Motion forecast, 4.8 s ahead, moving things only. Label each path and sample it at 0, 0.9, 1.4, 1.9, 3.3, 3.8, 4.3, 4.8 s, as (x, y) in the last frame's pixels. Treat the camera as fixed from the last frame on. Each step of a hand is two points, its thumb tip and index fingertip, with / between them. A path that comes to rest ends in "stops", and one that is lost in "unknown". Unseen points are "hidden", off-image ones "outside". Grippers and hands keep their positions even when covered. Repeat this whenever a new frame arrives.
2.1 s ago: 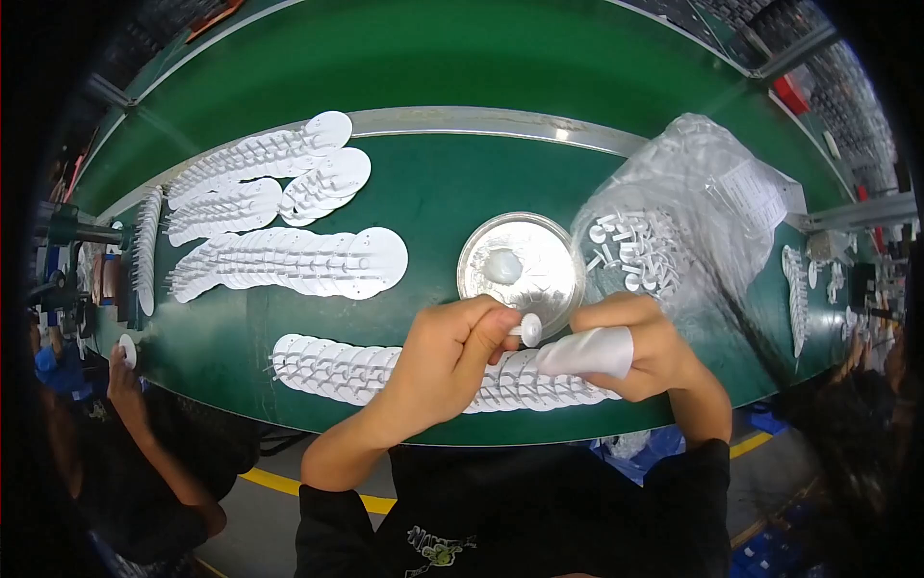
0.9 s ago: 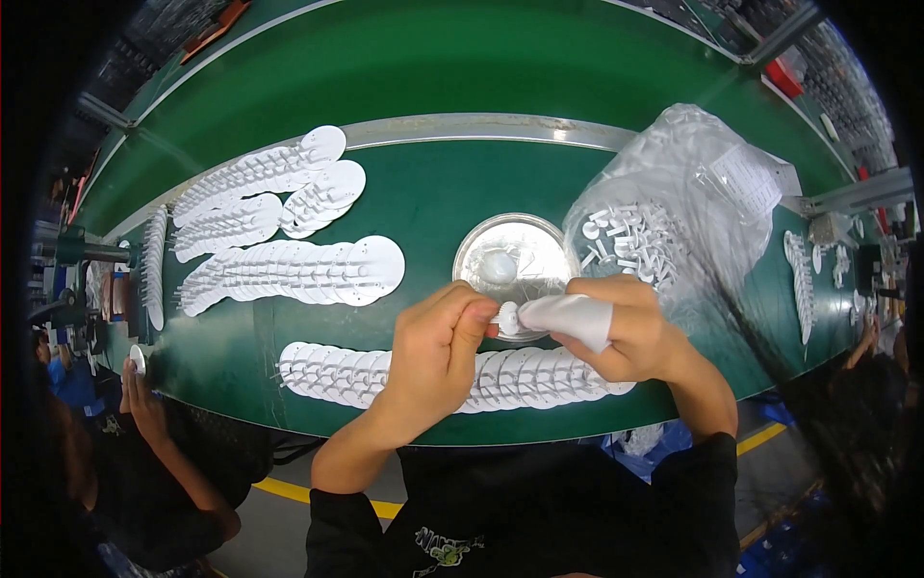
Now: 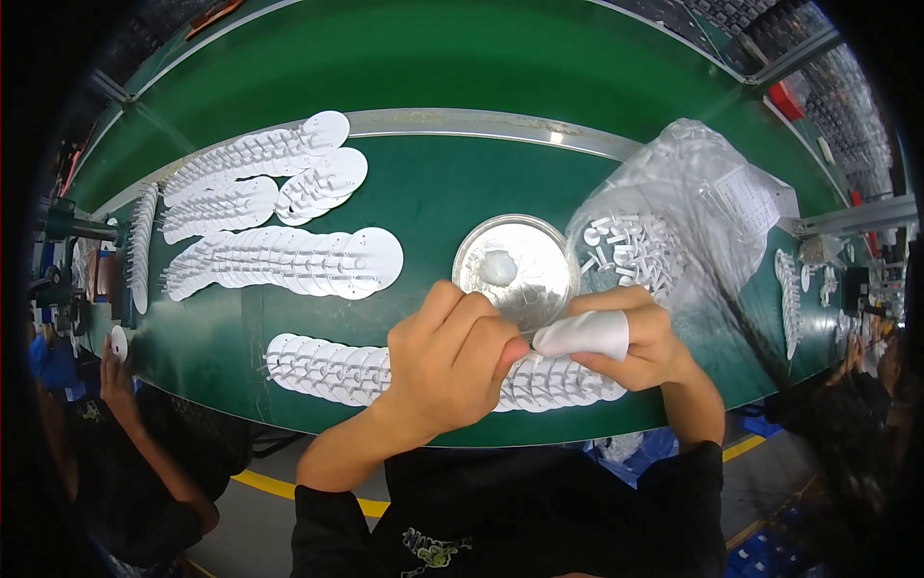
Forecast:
white plastic gear with shaft: (530, 342) (480, 301) (566, 383) (574, 391) hidden hidden hidden hidden
white plastic gear with shaft: hidden hidden hidden hidden hidden hidden (536, 302) (510, 305)
left hand: (529, 339)/(503, 335) (469, 286)/(467, 342) (547, 381)/(546, 371) (554, 397)/(574, 386) (582, 275)/(573, 261) (589, 285)/(588, 278) (513, 311)/(517, 296) (497, 313)/(498, 294)
right hand: (563, 360)/(541, 345) (563, 357)/(537, 326) (661, 361)/(657, 332) (620, 400)/(618, 378) (657, 385)/(648, 363) (672, 364)/(667, 340) (590, 316)/(568, 285) (556, 323)/(527, 291)

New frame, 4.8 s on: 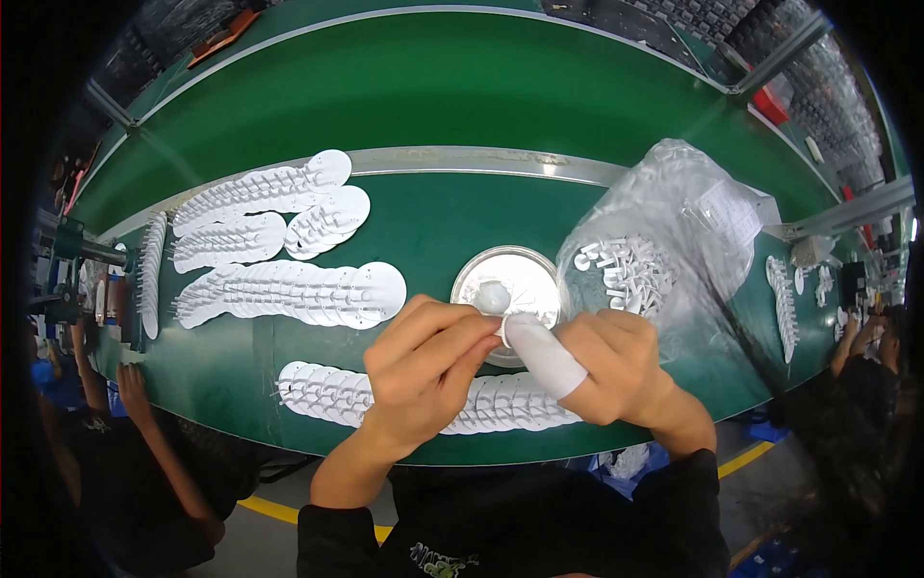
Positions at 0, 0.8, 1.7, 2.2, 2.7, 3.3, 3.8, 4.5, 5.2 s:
white plastic gear with shaft: (505, 331) (485, 346) (475, 348) (500, 320) (480, 324) (446, 330) (508, 348) (524, 367) (526, 370)
left hand: (494, 339)/(493, 322) (479, 340)/(480, 327) (473, 347)/(477, 339) (482, 328)/(479, 315) (459, 324)/(460, 309) (411, 354)/(421, 334) (473, 365)/(485, 344) (507, 380)/(501, 364) (513, 381)/(501, 358)
right hand: (549, 346)/(519, 318) (547, 377)/(512, 351) (549, 381)/(503, 359) (568, 365)/(520, 344) (600, 293)/(584, 267) (536, 329)/(520, 303) (567, 331)/(537, 303) (574, 349)/(524, 349) (567, 353)/(525, 352)

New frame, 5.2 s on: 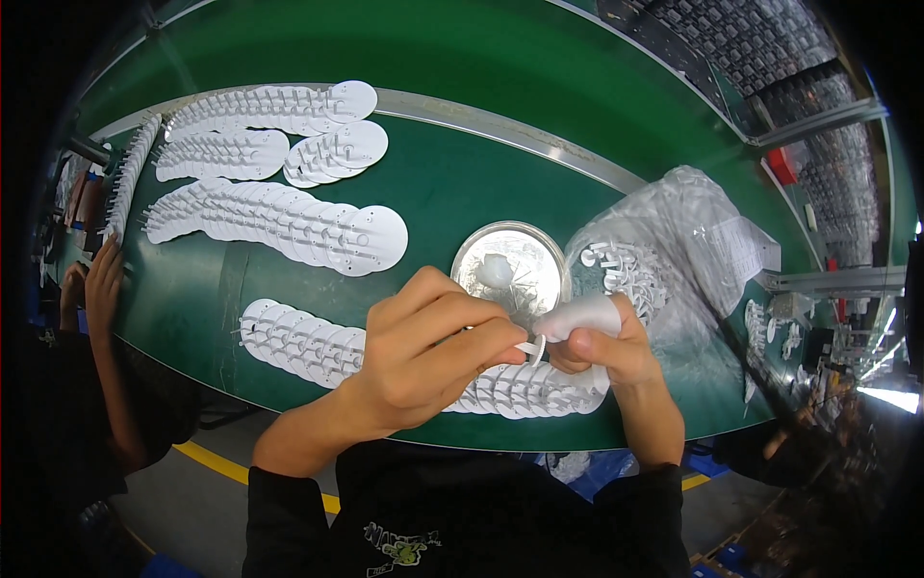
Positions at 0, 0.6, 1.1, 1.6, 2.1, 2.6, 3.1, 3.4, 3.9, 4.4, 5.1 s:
white plastic gear with shaft: (536, 350) (539, 357) (538, 356) (524, 333) (524, 345) (510, 349) (509, 370) (500, 369) (446, 354) (479, 336) (537, 406)
left hand: (516, 360)/(516, 332) (523, 365)/(511, 342) (518, 358)/(504, 346) (504, 332)/(498, 335) (509, 348)/(498, 333) (495, 351)/(494, 332) (473, 366)/(492, 354) (473, 365)/(490, 353) (466, 351)/(458, 350) (463, 333)/(450, 375) (505, 406)/(541, 400)
right hand: (577, 340)/(533, 332) (572, 347)/(542, 339) (564, 364)/(547, 355) (559, 345)/(538, 326) (551, 353)/(526, 328) (539, 365)/(522, 334) (542, 376)/(522, 347) (543, 389)/(516, 372) (530, 407)/(539, 387) (522, 388)/(509, 377) (612, 402)/(616, 378)

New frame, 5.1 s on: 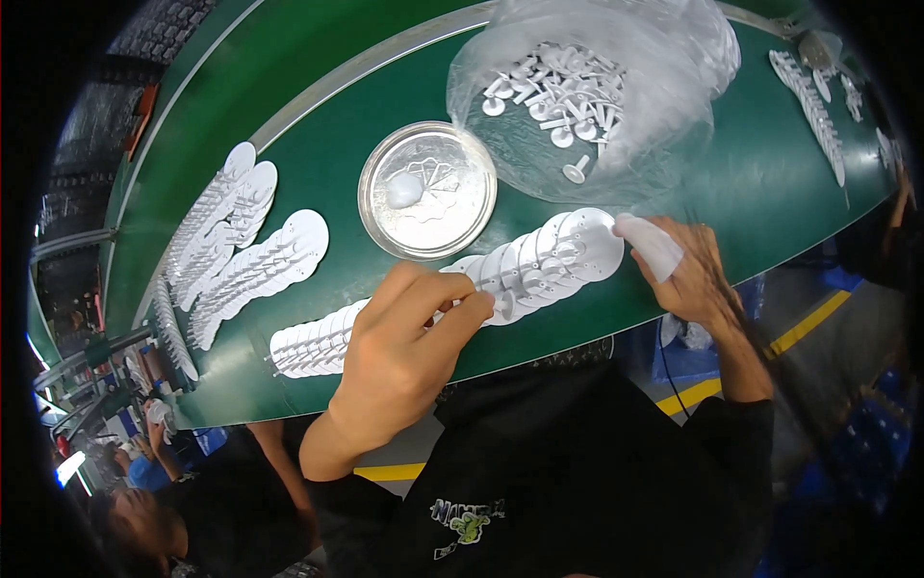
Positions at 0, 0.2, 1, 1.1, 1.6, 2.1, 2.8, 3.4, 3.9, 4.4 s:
white plastic gear with shaft: (500, 305) (503, 295) (510, 295) (511, 293) (515, 289) hidden hidden hidden hidden hidden
white plastic gear with shaft: hidden hidden hidden hidden hidden hidden hidden (275, 198) (281, 268) (331, 235)
left hand: (468, 320)/(483, 300) (468, 314)/(496, 296) (470, 330)/(514, 297) (480, 329)/(517, 298) (502, 311)/(513, 279) (524, 303)/(539, 274) (557, 201)/(557, 180) (276, 214)/(257, 198) (279, 280)/(257, 281) (331, 266)/(304, 245)
right hand: (640, 250)/(617, 219) (627, 275)/(604, 247) (613, 292)/(606, 272) (612, 290)/(607, 274) (614, 293)/(607, 276) (630, 273)/(609, 247) (648, 262)/(627, 240) (668, 227)/(625, 186) (481, 192)/(415, 172) (484, 198)/(435, 182)

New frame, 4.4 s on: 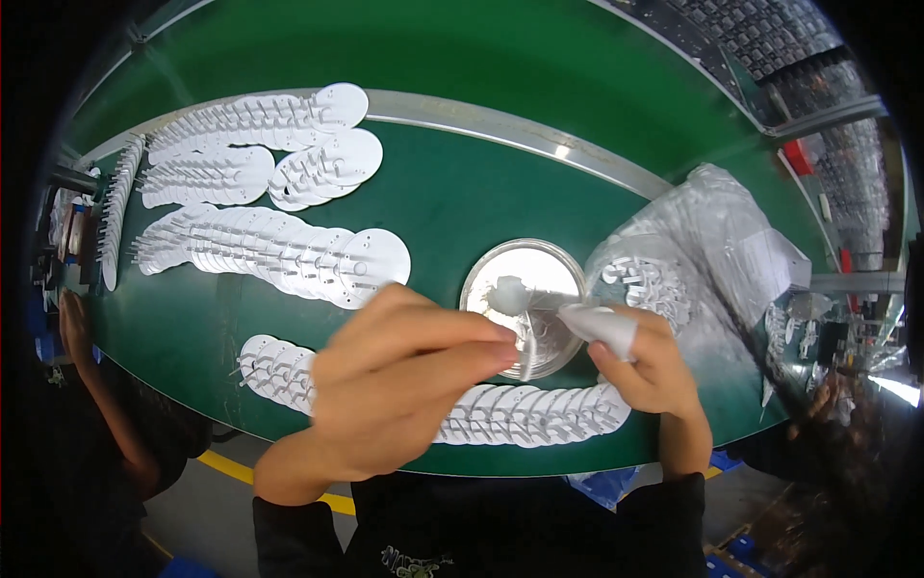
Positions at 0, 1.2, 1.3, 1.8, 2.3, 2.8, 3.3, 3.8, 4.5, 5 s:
white plastic gear with shaft: (525, 351) (513, 371) (509, 369) (498, 378) (499, 380) (489, 370) (499, 395) (509, 390) (493, 352) (491, 333)
left hand: (479, 364)/(499, 345) (502, 364)/(516, 362) (502, 364)/(515, 363) (495, 373)/(504, 366) (490, 377)/(514, 369) (484, 365)/(511, 365) (497, 399)/(509, 391) (504, 388)/(514, 381) (450, 362)/(475, 343) (451, 345)/(477, 326)
right hand: (587, 354)/(564, 320) (560, 397)/(555, 363) (560, 396)/(554, 361) (557, 415)/(559, 406) (547, 413)/(541, 394) (560, 410)/(553, 391) (568, 425)/(590, 423) (558, 431)/(573, 423) (544, 334)/(544, 316) (564, 342)/(547, 312)

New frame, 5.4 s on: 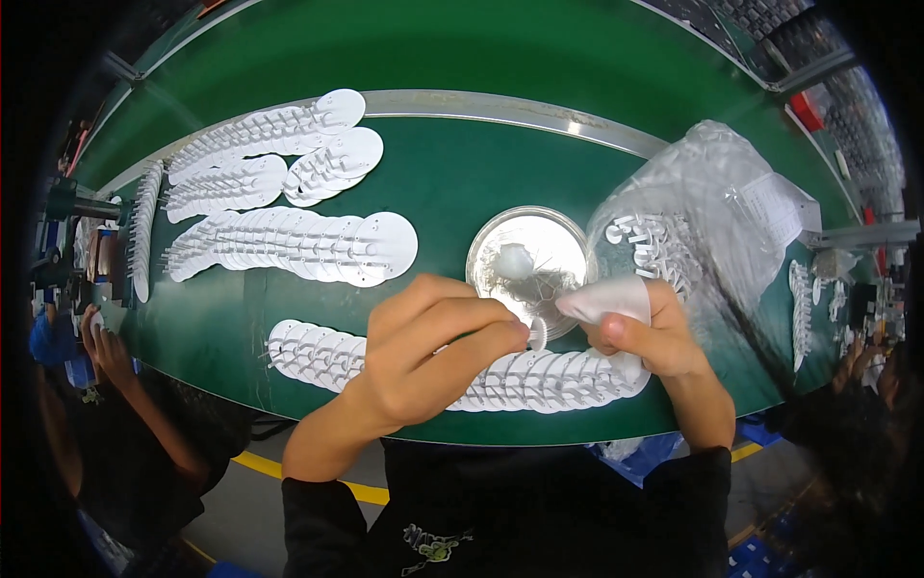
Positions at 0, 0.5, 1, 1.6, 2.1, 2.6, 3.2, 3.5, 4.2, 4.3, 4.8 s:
white plastic gear with shaft: (536, 335) (552, 354) (546, 356) (540, 356) (534, 351) (529, 338) (552, 368) (552, 364) (531, 342) (532, 343) (525, 322)
left hand: (495, 342)/(514, 323) (524, 362)/(533, 346) (527, 361)/(524, 336) (529, 367)/(522, 341) (517, 343)/(505, 369) (516, 343)/(509, 326) (513, 371)/(522, 356) (519, 369)/(524, 351) (515, 346)/(513, 341) (519, 351)/(514, 344) (501, 330)/(500, 314)
right hand: (599, 323)/(561, 300) (593, 347)/(547, 330) (585, 353)/(545, 341) (584, 356)/(542, 339) (574, 364)/(539, 344) (580, 343)/(560, 305) (581, 371)/(551, 346) (587, 374)/(556, 346) (578, 364)/(547, 327) (577, 366)/(545, 328) (578, 380)/(534, 366)

